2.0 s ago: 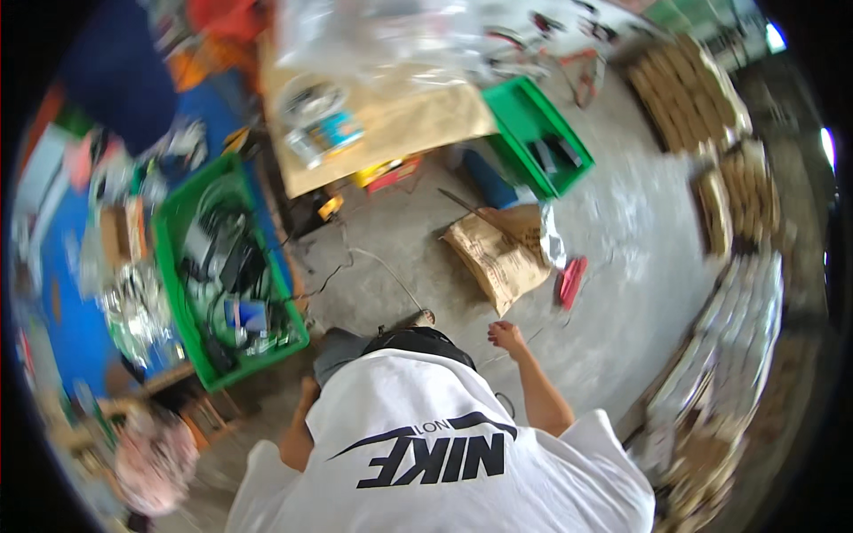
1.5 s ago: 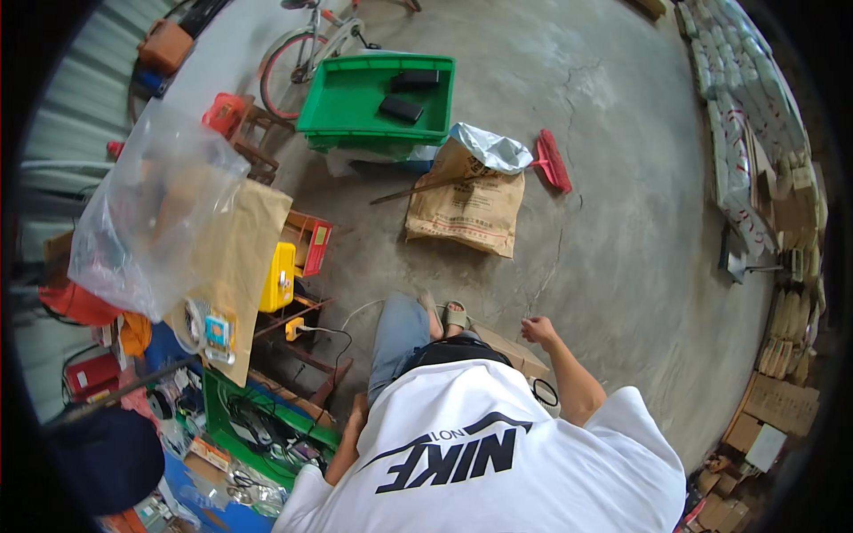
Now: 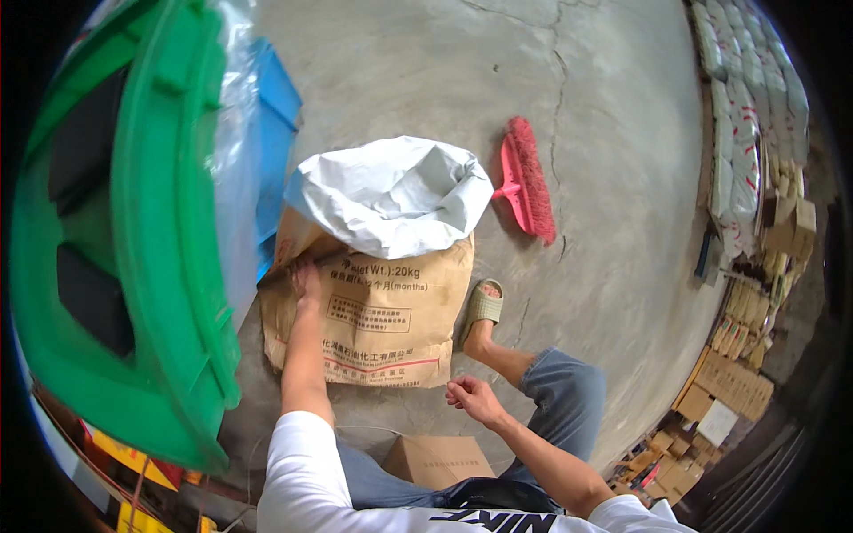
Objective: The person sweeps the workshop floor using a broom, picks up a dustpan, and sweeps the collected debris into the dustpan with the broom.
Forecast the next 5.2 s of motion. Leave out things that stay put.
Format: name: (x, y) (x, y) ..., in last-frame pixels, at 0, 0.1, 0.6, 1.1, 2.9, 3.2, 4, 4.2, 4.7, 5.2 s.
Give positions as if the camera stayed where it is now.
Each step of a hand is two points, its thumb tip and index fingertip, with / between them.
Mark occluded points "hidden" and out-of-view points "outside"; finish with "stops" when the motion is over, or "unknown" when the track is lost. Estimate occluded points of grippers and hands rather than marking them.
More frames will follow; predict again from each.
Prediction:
red broom with wooden handle: (513, 189) (506, 188) (494, 267) (585, 290) (729, 408) (727, 391) (780, 327) (790, 305) (785, 312) (801, 287)
brown paper sack with white lining: (376, 266) (376, 266) (376, 266) (378, 254) (763, 270) (747, 254) (732, 267) (733, 266) (743, 274) (738, 242)
left hand: (315, 265)/(306, 255) (312, 268)/(305, 258) (402, 368)/(394, 360) (353, 223)/(342, 231) (784, 245)/(780, 237) (771, 233)/(771, 229) (751, 255)/(750, 250) (752, 252)/(750, 247) (763, 241)/(760, 237) (756, 206)/(751, 200)
right hand: (452, 381)/(449, 386) (449, 378)/(447, 385) (393, 333)/(376, 347) (495, 386)/(484, 403) (722, 404)/(724, 403) (728, 382)/(728, 385) (815, 347)/(820, 349) (803, 344)/(801, 353) (791, 337)/(789, 345) (799, 325)/(798, 338)

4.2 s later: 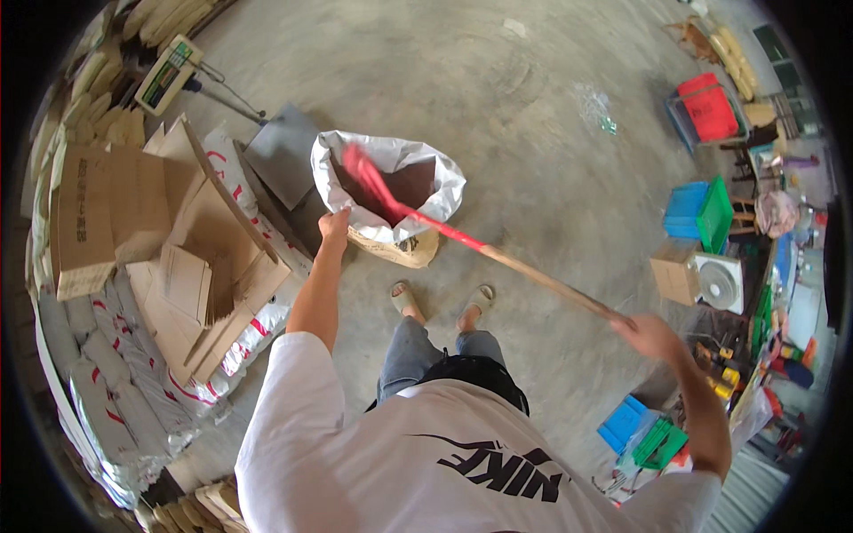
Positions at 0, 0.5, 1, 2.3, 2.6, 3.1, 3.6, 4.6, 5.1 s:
red broom with wooden handle: (488, 251) (470, 202) (393, 204) (568, 251) (598, 364) (591, 322) (566, 289) (576, 306) (564, 299)
brown paper sack with white lining: (389, 200) (384, 187) (340, 207) (319, 226) (320, 189) (301, 222) (312, 226) (320, 223) (328, 217)
left hand: (349, 209)/(349, 216) (328, 229)/(328, 229) (293, 257)/(292, 260) (336, 258)/(334, 248) (315, 203)/(314, 193) (303, 287)/(299, 275) (317, 293)/(308, 274) (319, 302)/(312, 292) (348, 240)/(309, 226)
right hand: (615, 326)/(629, 335) (580, 283)/(600, 295) (529, 245)/(563, 248) (591, 392)/(591, 417) (579, 432)/(568, 457) (597, 415)/(590, 435) (583, 378)/(580, 404) (590, 384)/(586, 407) (584, 387)/(582, 411)

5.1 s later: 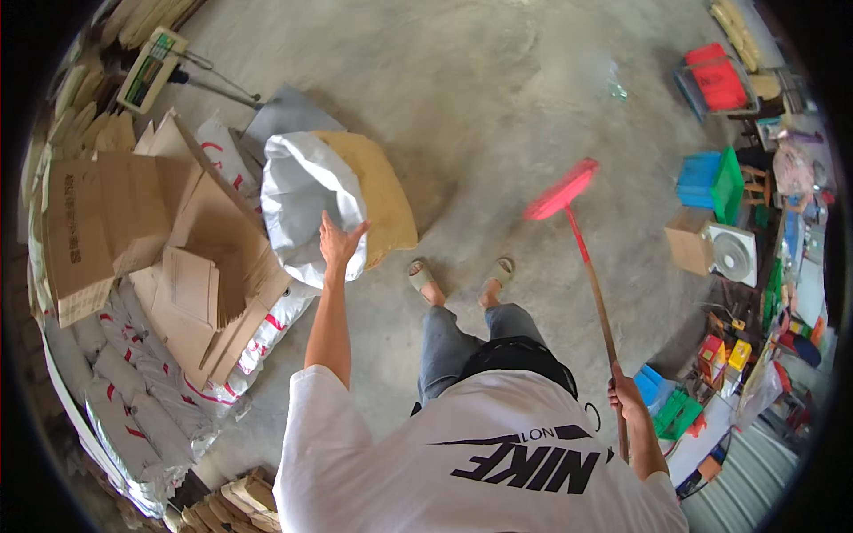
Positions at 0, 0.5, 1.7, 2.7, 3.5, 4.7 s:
red broom with wooden handle: (592, 274) (616, 295) (681, 158) (638, 11) outside outside
brown paper sack with white lining: (337, 204) (373, 192) hidden hidden hidden hidden
left hand: (362, 227)/(318, 216) (463, 232)/(450, 241) (488, 36)/(481, 38) outside outside outside
right hand: (616, 363)/(615, 388) (594, 366)/(593, 383) (666, 164)/(667, 164) (652, 35)/(652, 38) outside outside

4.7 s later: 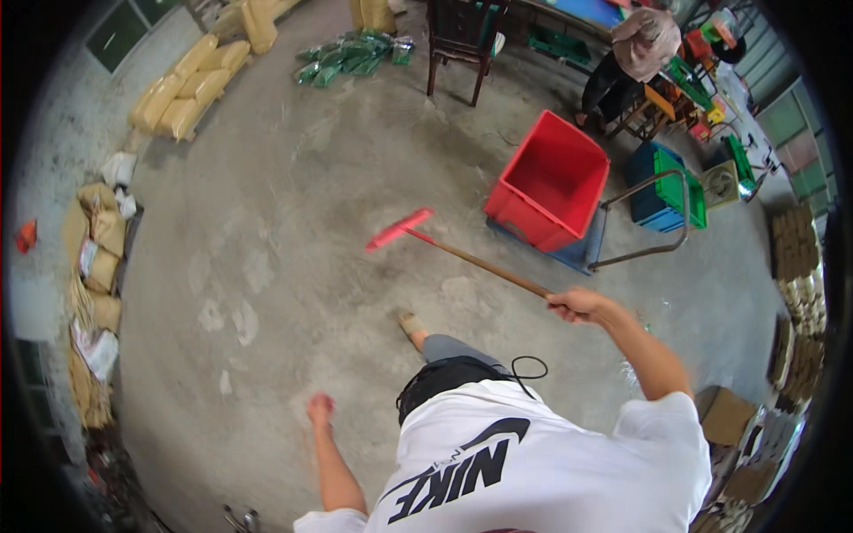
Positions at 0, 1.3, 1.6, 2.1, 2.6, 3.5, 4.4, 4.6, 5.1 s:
red broom with wooden handle: (464, 255) (244, 96) (263, 98) (319, 135) (360, 59) (379, 60) (336, 176) (278, 169) (334, 223)
left hand: (319, 398)/(322, 400) (201, 285)/(205, 292) (186, 272)/(189, 276) (195, 224)/(196, 227) (191, 211)/(191, 217) (215, 154)/(216, 159) (198, 251)/(199, 256) (191, 262)/(192, 267) (188, 322)/(192, 327)
right hand: (545, 299)/(551, 312) (256, 112)/(266, 118) (277, 112)/(286, 124) (300, 167)/(293, 187) (360, 84)/(359, 97) (375, 91)/(372, 106) (300, 242)/(293, 267) (280, 217)/(290, 236) (379, 279)/(396, 295)

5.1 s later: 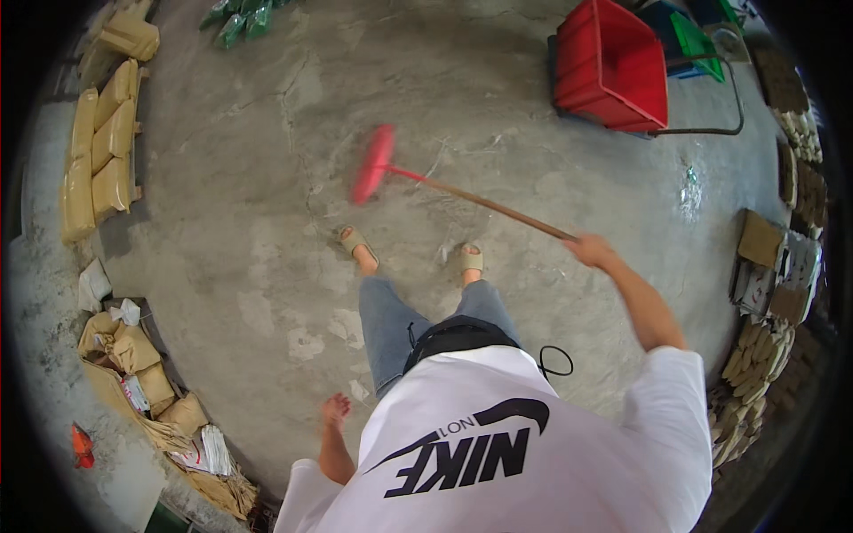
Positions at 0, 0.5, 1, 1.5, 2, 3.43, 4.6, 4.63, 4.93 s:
red broom with wooden handle: (456, 192) (667, 252) (460, 315) (678, 272) (550, 365) (688, 259) (726, 190) (721, 185) (699, 172)
blue platform trolley with metal handle: (673, 123) (673, 123) (673, 123) (673, 123) (673, 123) (680, 107) (610, 179) (597, 190) (579, 260)
large red plastic crate: (610, 67) (610, 67) (610, 67) (610, 67) (610, 67) (590, 54) (550, 93) (532, 99) (518, 181)
left hand: (336, 393)/(340, 392) (401, 374)/(402, 372) (433, 441)/(435, 439) (525, 438)/(523, 437) (519, 431)/(519, 430) (737, 129)/(718, 113) (567, 283)/(560, 276) (558, 298)/(545, 297) (559, 352)/(544, 370)
right hand: (564, 243)/(578, 248) (703, 323)/(708, 331) (534, 328)/(544, 327) (722, 319)/(730, 321) (622, 369)/(628, 364) (703, 342)/(699, 350) (740, 273)/(737, 286) (740, 272)/(738, 285) (741, 251)/(741, 265)

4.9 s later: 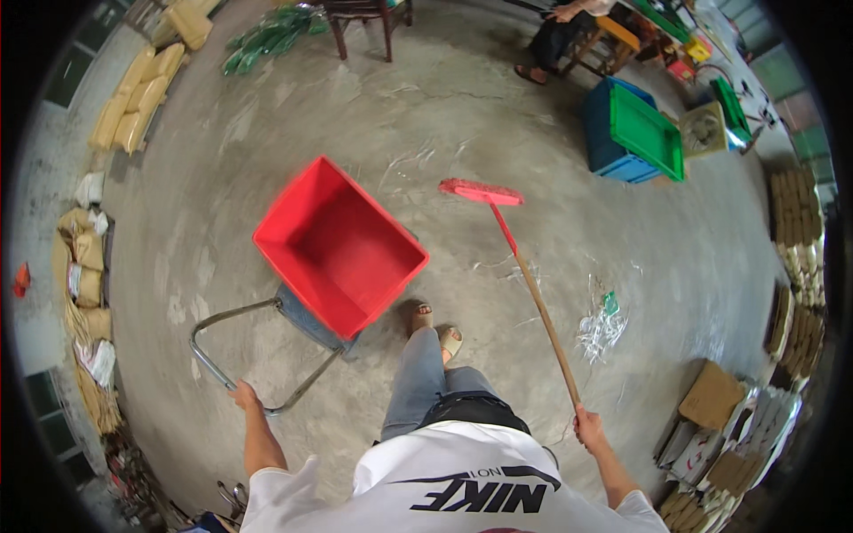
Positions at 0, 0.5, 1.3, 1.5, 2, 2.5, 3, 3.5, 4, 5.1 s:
red broom with wooden handle: (525, 272) (370, 164) (548, 226) (450, 205) (602, 310) (527, 157) (464, 10) outside outside outside
blue platform trolley with metal handle: (311, 322) (252, 343) (220, 341) (220, 341) (220, 341) (220, 341) (220, 341) (220, 341) hidden hidden
large red plastic crate: (340, 248) (309, 297) (276, 303) (276, 303) (276, 303) (276, 303) (276, 303) (276, 303) (276, 303) hidden
dark wooden chair with cushions: (364, 16) (364, 16) (364, 16) (364, 16) (364, 16) (364, 16) (364, 16) (336, 11) (331, 26) (332, 16)
left hand: (239, 381)/(227, 388) (226, 384)/(209, 387) (340, 360)/(344, 364) (333, 344)/(336, 350) (356, 360)/(358, 363) (362, 250)/(362, 256) outside outside outside outside
right hand: (579, 405)/(576, 426) (452, 197)/(473, 209) (634, 325)/(644, 347) (527, 284)/(538, 299) (665, 385)/(672, 399) (597, 272)/(600, 296) (494, 54)/(498, 71) (443, 11)/(449, 24) outside/(410, 9) (462, 2)/(472, 11)

